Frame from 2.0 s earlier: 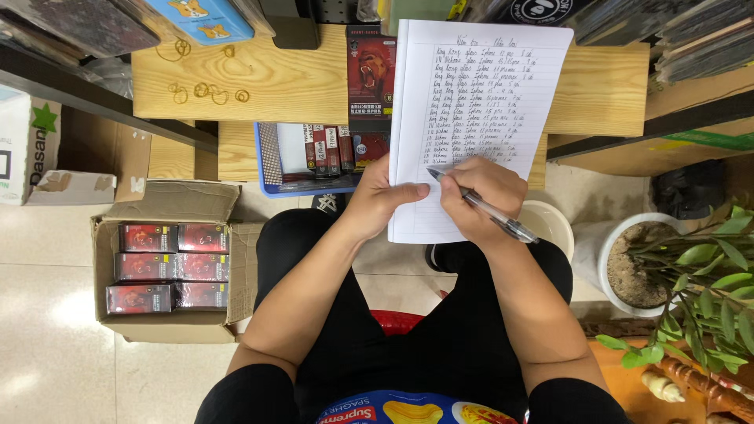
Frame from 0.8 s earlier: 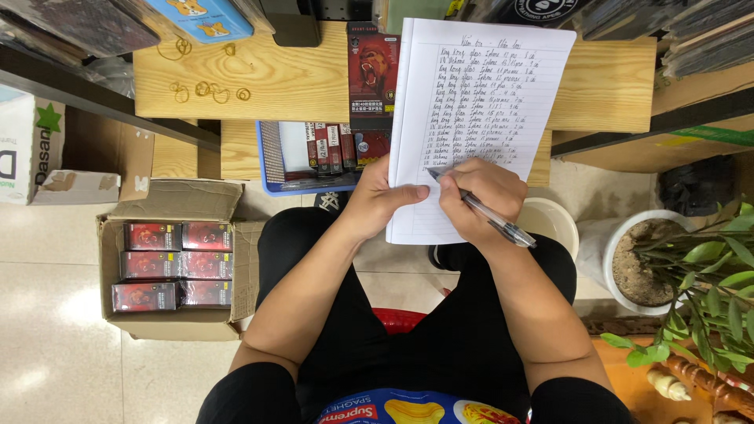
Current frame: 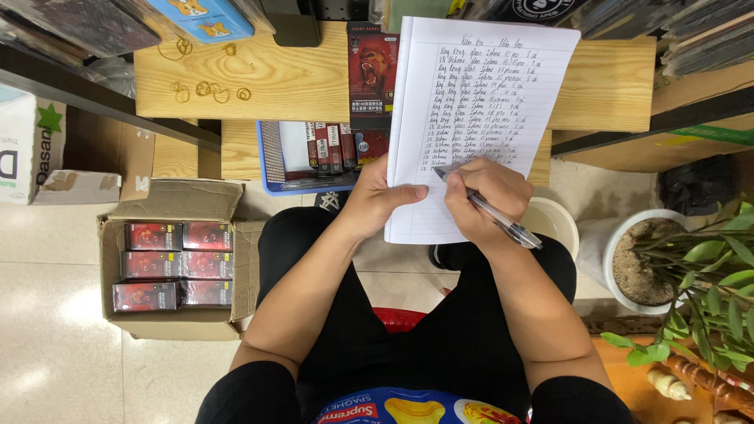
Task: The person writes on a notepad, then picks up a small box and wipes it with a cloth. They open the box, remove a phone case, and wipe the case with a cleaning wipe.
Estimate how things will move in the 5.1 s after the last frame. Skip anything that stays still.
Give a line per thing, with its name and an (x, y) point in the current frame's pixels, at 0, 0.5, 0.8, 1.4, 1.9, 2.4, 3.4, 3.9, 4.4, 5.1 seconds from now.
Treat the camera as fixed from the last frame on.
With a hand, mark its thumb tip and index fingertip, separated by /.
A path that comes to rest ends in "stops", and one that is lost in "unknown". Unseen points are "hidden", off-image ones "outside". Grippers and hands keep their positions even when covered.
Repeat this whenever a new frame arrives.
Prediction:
clear pen with black grip: (488, 210) (490, 212) (491, 212) (494, 213) (499, 216) (503, 225) (513, 220) stops
right hand: (454, 169)/(460, 201) (452, 175)/(462, 205) (454, 173)/(466, 205) (459, 173)/(470, 206) (465, 174)/(476, 209) (468, 181)/(476, 215) (472, 184)/(479, 211) (473, 180)/(483, 212) (476, 180)/(487, 215) (478, 176)/(488, 211)

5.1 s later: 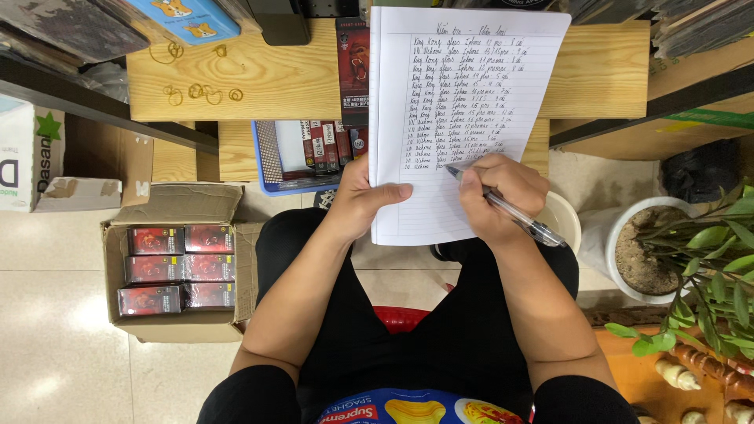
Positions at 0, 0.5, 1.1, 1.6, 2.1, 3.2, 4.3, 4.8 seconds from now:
lined notepad with handwriting: (458, 124) (457, 119) (448, 120) (453, 120) (453, 119) (451, 118) (494, 149) (485, 146)
clear pen with black grip: (505, 206) (513, 202) (504, 204) (509, 202) (511, 202) (513, 202) (592, 140) (592, 140)
left hand: (418, 193)/(417, 162) (415, 188)/(412, 157) (409, 188)/(405, 158) (411, 188)/(410, 159) (411, 188)/(409, 159) (409, 188)/(405, 160) (440, 209)/(447, 184) (439, 205)/(447, 175)
right hand: (465, 166)/(477, 201) (473, 163)/(484, 197) (463, 165)/(474, 197) (469, 161)/(481, 194) (470, 162)/(483, 196) (474, 160)/(487, 196) (572, 94)/(564, 85) (564, 101)/(556, 95)

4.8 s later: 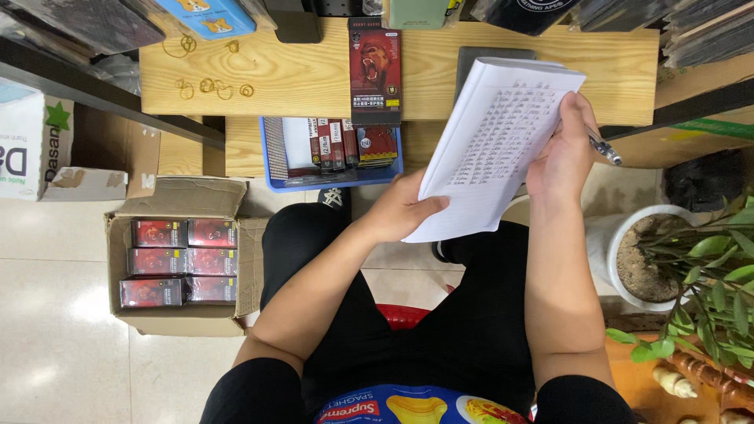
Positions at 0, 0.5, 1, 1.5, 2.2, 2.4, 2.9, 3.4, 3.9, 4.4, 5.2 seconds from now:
lined notepad with handwriting: (495, 147) (504, 133) (462, 102) (468, 107) stops
clear pen with black grip: (601, 145) (611, 150) (556, 189) (534, 194) (536, 196) (537, 196) (543, 198) (543, 198) (548, 198) (547, 198) (552, 201)
left hand: (447, 204)/(457, 175) (442, 200)/(448, 173) (428, 183)/(428, 151) (428, 188)/(427, 159) (427, 189)/(429, 158) (426, 189)/(428, 158) (426, 190)/(426, 157) (426, 190)/(426, 157) (423, 190)/(423, 157) stops
right hand: (574, 105)/(566, 99) (589, 102)/(585, 93) (511, 161)/(511, 157) (493, 154)/(499, 179) (501, 152)/(508, 184) (501, 153)/(507, 183) (507, 153)/(514, 183) (508, 152)/(515, 184) (511, 154)/(517, 184) (511, 150)/(518, 183) (518, 153)/(524, 185)

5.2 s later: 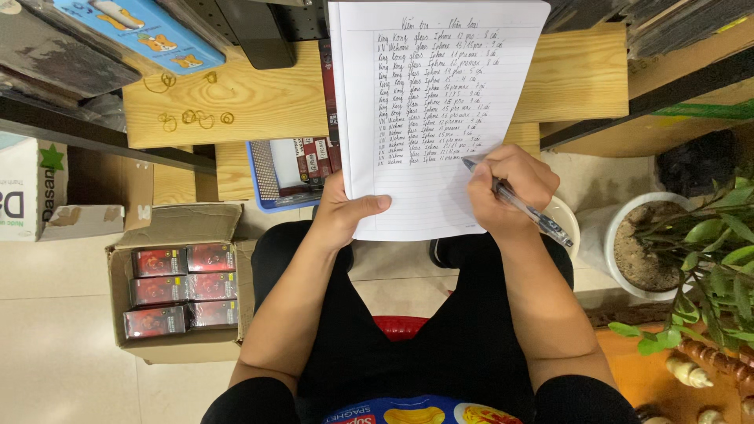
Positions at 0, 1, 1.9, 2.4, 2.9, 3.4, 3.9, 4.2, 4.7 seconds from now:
lined notepad with handwriting: (430, 119) (427, 117) (491, 152) (483, 155) (449, 139) (394, 106) (412, 114) stops
clear pen with black grip: (518, 203) (521, 202) (591, 133) (591, 127) (578, 124) (576, 139) (528, 179) (524, 185) (533, 187)
left hand: (394, 205)/(392, 175) (394, 202)/(391, 169) (431, 225)/(437, 195) (424, 225)/(433, 201) (406, 207)/(412, 176) (380, 185)/(374, 151) (391, 195)/(385, 165) stops
right hand: (480, 159)/(491, 190) (484, 159)/(492, 192) (567, 92)/(545, 89) (556, 87)/(534, 83) (555, 98)/(530, 84) (566, 116)/(524, 107) (483, 150)/(491, 166) (481, 151)/(489, 173) (489, 152)/(499, 179)

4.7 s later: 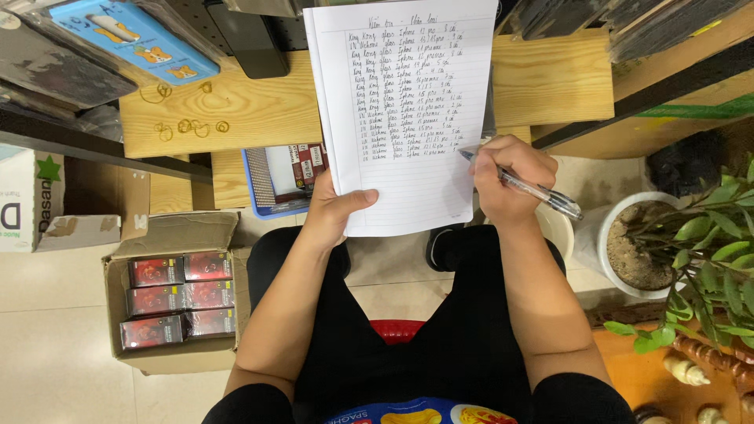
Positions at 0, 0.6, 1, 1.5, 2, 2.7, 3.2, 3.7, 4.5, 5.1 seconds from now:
lined notepad with handwriting: (402, 118) (402, 118) (402, 116) (402, 116) (403, 117) (448, 151) (465, 150) (570, 129) (654, 345) (654, 345)
clear pen with black grip: (521, 185) (521, 185) (522, 188) (528, 183) (528, 177) (476, 164) (539, 229) (641, 192) (602, 157) (643, 354)
red and black gorilla-print box: (332, 102) (332, 102) (332, 102) (332, 102) (332, 102) (332, 102) (332, 102) (332, 102) (327, 115) (348, 111)
left hand: (385, 196)/(379, 166) (386, 195)/(380, 163) (386, 197)/(380, 163) (386, 195)/(380, 163) (384, 194)/(380, 164) (417, 211)/(420, 192) (447, 197)/(440, 172) (451, 205)/(448, 186) (335, 126)/(304, 127) (393, 113)/(387, 108)
right hand: (478, 152)/(488, 178) (481, 151)/(488, 180) (481, 153)/(487, 180) (489, 153)/(494, 178) (486, 150)/(495, 171) (458, 132)/(457, 151) (504, 202)/(508, 185) (602, 161)/(609, 151) (596, 133)/(609, 124) (599, 164)/(620, 133)

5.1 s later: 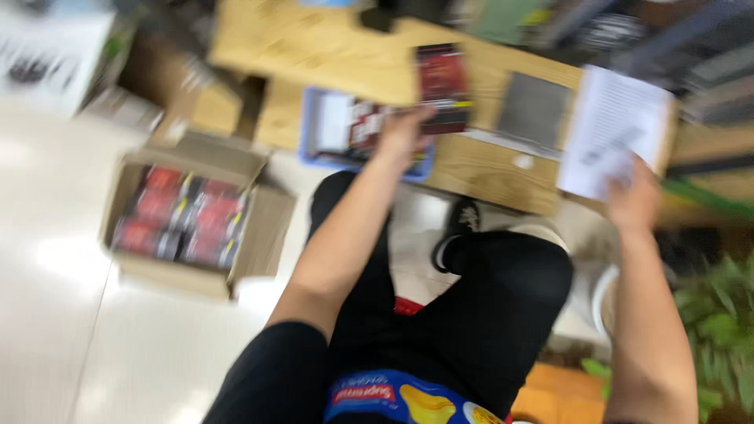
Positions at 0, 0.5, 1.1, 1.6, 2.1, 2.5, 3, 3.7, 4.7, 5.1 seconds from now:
red and black gorilla-print box: (442, 88) (417, 85) (214, 48) outside stops
dark red box with white labels: (356, 125) (356, 125) (356, 125) (356, 125) (356, 125) (304, 166) (277, 190) (425, 331) (470, 316) (486, 276)
left hand: (435, 113)/(428, 109) (408, 131)/(403, 121) (265, 61)/(235, 65) (262, 108)/(236, 77) (338, 181)/(338, 169) (323, 170)/(316, 166) (262, 204)/(270, 199) (384, 284)/(386, 266) (343, 142)/(335, 121) (326, 145)/(328, 119)
right hand: (611, 179)/(631, 153) (616, 350)/(622, 349) (609, 381)/(610, 384) (603, 369)/(603, 366) (562, 305)/(578, 290) (528, 294)/(539, 281) (514, 277)/(519, 271) (423, 268)/(414, 248) (427, 270)/(430, 257) (435, 235)/(436, 224)

